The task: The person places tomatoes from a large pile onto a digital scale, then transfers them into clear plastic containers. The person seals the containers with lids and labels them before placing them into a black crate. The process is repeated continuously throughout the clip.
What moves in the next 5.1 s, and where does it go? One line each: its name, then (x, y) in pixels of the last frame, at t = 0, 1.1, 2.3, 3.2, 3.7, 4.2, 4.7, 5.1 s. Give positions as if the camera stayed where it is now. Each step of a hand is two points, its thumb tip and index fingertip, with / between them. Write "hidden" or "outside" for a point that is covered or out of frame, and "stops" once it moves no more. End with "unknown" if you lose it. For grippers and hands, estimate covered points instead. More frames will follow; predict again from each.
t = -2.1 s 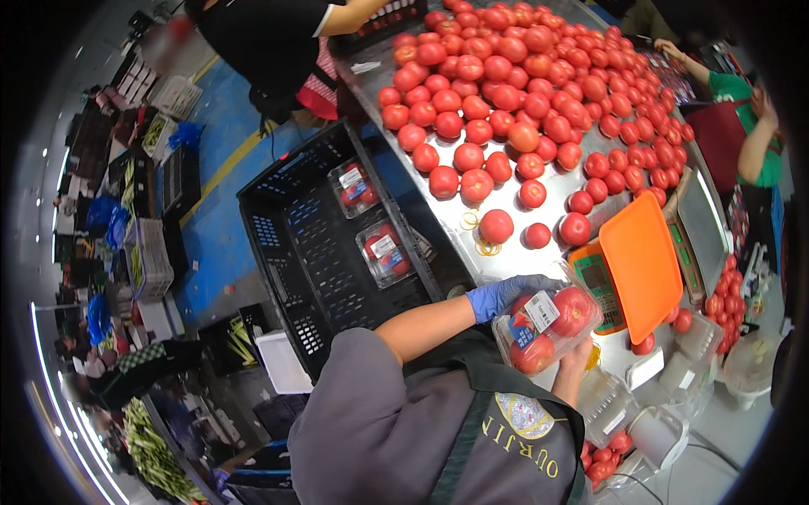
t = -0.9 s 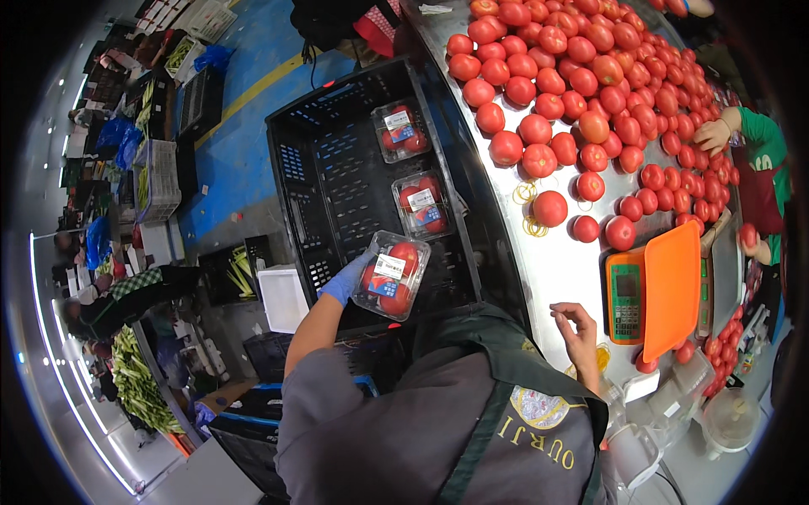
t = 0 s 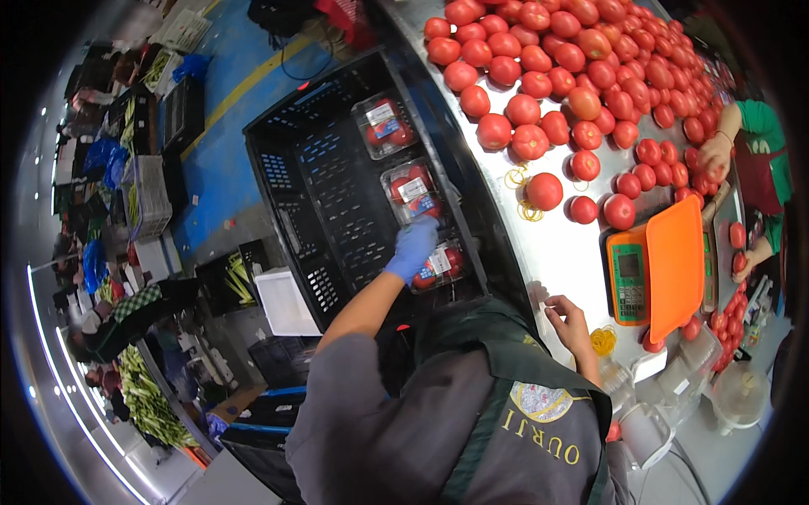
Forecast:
clear plastic tomato container: (412, 193) (413, 218) hidden (411, 217) stops
red tomato: (555, 128) (554, 114) (683, 248) stops
red tomato: (587, 135) (587, 135) (588, 135) (574, 239) (568, 254) stops
red tomato: (523, 110) (523, 110) (523, 110) (537, 129) (569, 172) (692, 295) (676, 277) (679, 279)
red tomato: (494, 131) (494, 131) (494, 131) (494, 131) (494, 131) (505, 100) (641, 193) (665, 270)
left hand: (428, 228)/(424, 218) (408, 196)/(405, 176) (535, 142)/(529, 99) (541, 137)/(548, 107) (588, 183)/(570, 168) (498, 109)/(506, 78) (642, 217)/(653, 165) (657, 283)/(688, 269)
right hand: (548, 310)/(549, 304) (522, 119)/(536, 103) (576, 154)/(579, 139) (566, 235)/(581, 228) (556, 237)/(596, 213) (681, 282)/(698, 289) (683, 292)/(688, 289) (647, 363)/(649, 363)

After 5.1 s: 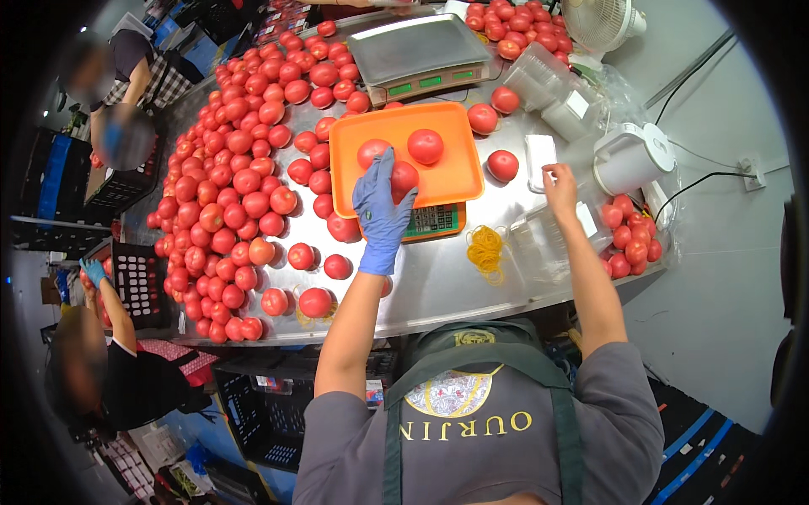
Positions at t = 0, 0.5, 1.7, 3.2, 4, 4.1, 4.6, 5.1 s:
clear plastic tomato container: hidden (548, 246) (556, 253) (444, 277) stops
red tomato: (425, 146) (425, 146) (425, 146) (453, 162) (480, 279) (472, 298) (482, 313) (458, 305)
red tomato: (402, 179) (402, 178) (402, 178) (402, 180) (438, 303) (439, 311) (443, 308) hidden
white absorbent pad: (541, 160) (542, 163) (650, 182) (444, 286) stops
left hand: (415, 193)/(396, 155) (530, 250)/(532, 208) (546, 301)/(550, 289) (415, 190)/(393, 155) (446, 319)/(442, 277) (443, 322)/(442, 281) (449, 319)/(442, 276) (452, 315)/(462, 287)
right hand: (541, 173)/(542, 169) (544, 167)/(544, 167) (652, 199)/(652, 187) (475, 142)/(449, 141) (478, 307)/(473, 262) (471, 316)/(465, 282) (478, 333)/(484, 310) (425, 221)/(425, 194)

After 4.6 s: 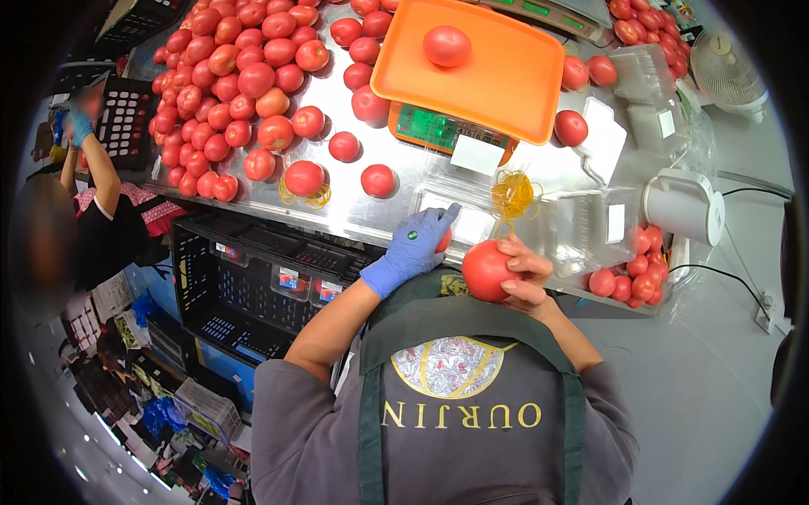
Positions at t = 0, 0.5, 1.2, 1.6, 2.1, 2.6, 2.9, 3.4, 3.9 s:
clear plastic tomato container: (458, 212) (458, 212) (458, 212) (458, 212) (450, 225) (410, 239) (384, 253) (479, 211) (456, 202)
red tomato: (446, 47) (446, 47) (470, 216) (453, 207) (460, 207) (406, 210) (375, 231) hidden hidden
red tomato: (490, 270) (467, 248) (467, 248) (467, 248) (471, 243) (437, 237) (404, 251) (494, 204) (459, 205)
red tomato: (441, 237) hidden hidden (429, 233) (424, 226) (391, 258) (381, 282) (481, 243) (465, 235)
left hand: (442, 251)/(456, 203) (448, 249)/(472, 225) (442, 245)/(465, 228) (422, 233)/(429, 214) (423, 232)/(409, 201) (396, 225)/(386, 177) (372, 227)/(392, 205) (451, 179)/(468, 174) (410, 186)/(431, 179)
right hand: (472, 285)/(496, 270) (467, 138)/(482, 110) (467, 226)/(476, 196) (456, 215)/(472, 194) (485, 247)/(496, 232) (452, 239)/(467, 220) (503, 171)/(509, 173) (492, 182)/(497, 175) (491, 180)/(488, 169)

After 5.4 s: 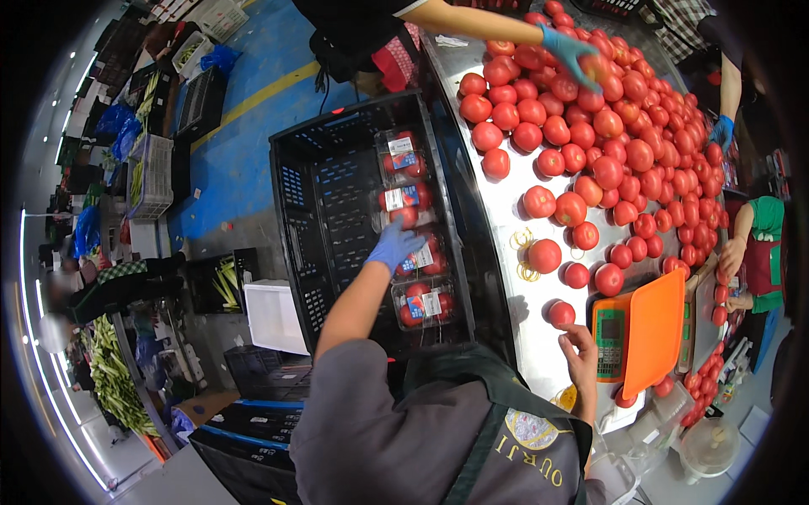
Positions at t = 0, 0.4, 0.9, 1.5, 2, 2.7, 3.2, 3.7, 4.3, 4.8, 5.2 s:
clear plastic tomato container: (401, 155) (399, 158) (381, 151) (396, 152) (386, 156) stops
red tomato: hidden hidden (614, 228) (614, 228) (614, 228) (642, 274) (659, 334) stops
red tomato: hidden hidden hidden hidden hidden hidden hidden hidden (565, 230) (604, 275) (605, 320)
red tomato: hidden hidden hidden hidden hidden hidden hidden hidden (568, 158) (573, 131) (574, 126)
left hand: (402, 215)/(413, 222) (392, 168)/(369, 171) (375, 163)/(365, 147) (367, 167)/(366, 167) (368, 213)/(365, 210) (502, 225)/(499, 191) (525, 243)/(537, 223) (521, 183)/(523, 161) (568, 161)/(578, 141) (573, 142)/(585, 116) (573, 137)/(581, 105)
right hand: (561, 341)/(563, 328) (553, 356)/(554, 349) (542, 359)/(544, 352) (525, 370)/(528, 362) (596, 217)/(615, 201) (664, 275)/(651, 254) (620, 282)/(626, 274) (547, 220)/(549, 205) (558, 241)/(566, 227) (583, 282)/(615, 259) (590, 321)/(619, 303)

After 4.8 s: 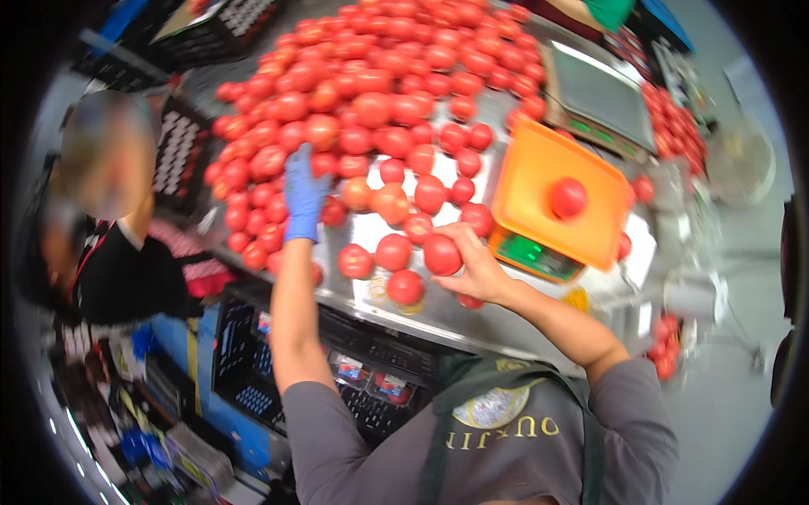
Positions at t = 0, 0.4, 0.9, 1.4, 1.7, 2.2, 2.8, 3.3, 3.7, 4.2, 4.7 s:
clear plastic tomato container: hidden hidden hidden (624, 326) (624, 326) (623, 328) (528, 314) (497, 325) (510, 325) (506, 329) (514, 322)
red tomato: (470, 298) (470, 298) (470, 298) (470, 298) (470, 298) (442, 284) stops
red tomato: (442, 254) (493, 276) (545, 160) stops
red tomato: (321, 165) (321, 158) (513, 196) (531, 201) stops
white absorbent pad: hidden hidden hidden (645, 260) (645, 260) (645, 260) (645, 260) (645, 251) (637, 251) (511, 339) (532, 334)
left hand: (331, 173)/(312, 146) (329, 166)/(303, 141) (518, 212)/(504, 164) (537, 312)/(552, 287) (522, 322)/(533, 297) (474, 289)/(483, 271) (480, 330)/(480, 299) (465, 335)/(456, 321) (476, 327)/(464, 309) (464, 312)/(462, 303) (478, 284)/(467, 265)
right hand: (437, 277)/(435, 231) (481, 289)/(488, 247) (551, 166)/(565, 140) (596, 333)/(599, 331) (595, 339)/(594, 336) (611, 346)/(616, 339) (542, 361)/(537, 344) (625, 257)/(626, 256) (618, 251)/(622, 252) (535, 341)/(529, 333) (554, 207)/(571, 173)

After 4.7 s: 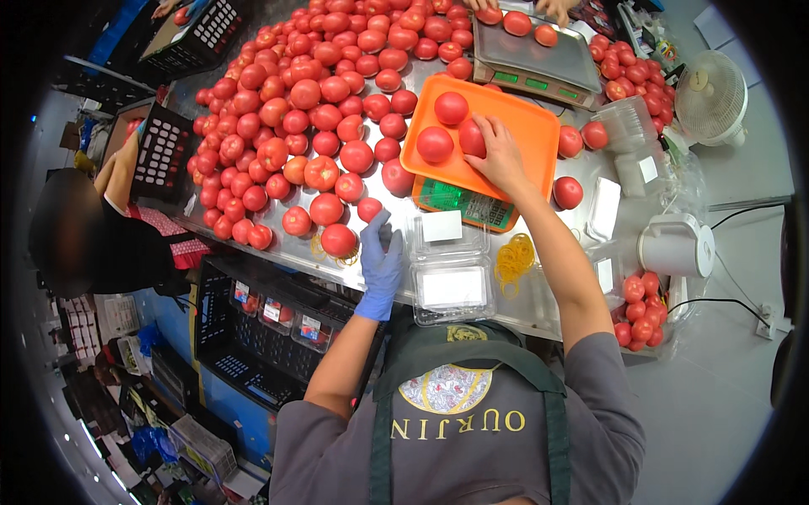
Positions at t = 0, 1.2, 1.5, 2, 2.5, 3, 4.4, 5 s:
clear plastic tomato container: (451, 278) (451, 278) (451, 278) (451, 278) (451, 278) (454, 279) (449, 276) (408, 295)
red tomato: (475, 136) (470, 299) (475, 300) (477, 298) (477, 298) (477, 298) (469, 286) (417, 324)
red tomato: (451, 109) (451, 109) (451, 109) (450, 107) (462, 278) (456, 277) (444, 261) (428, 278)
red tomato: (435, 144) (440, 303) (450, 305) (445, 303) (440, 301) (435, 300) (430, 293) (382, 293)
left hand: (400, 234)/(387, 216) (448, 312)/(454, 277) (459, 314)/(455, 282) (464, 310)/(470, 281) (448, 317)/(457, 298) (404, 275)/(413, 271) (419, 291)/(413, 275) (395, 266)/(408, 250)
right hand: (473, 153)/(480, 116) (462, 315)/(468, 287) (470, 317)/(474, 286) (442, 121)/(449, 90) (459, 290)/(471, 264) (496, 236)/(486, 238) (473, 293)/(488, 281) (544, 220)/(553, 221)

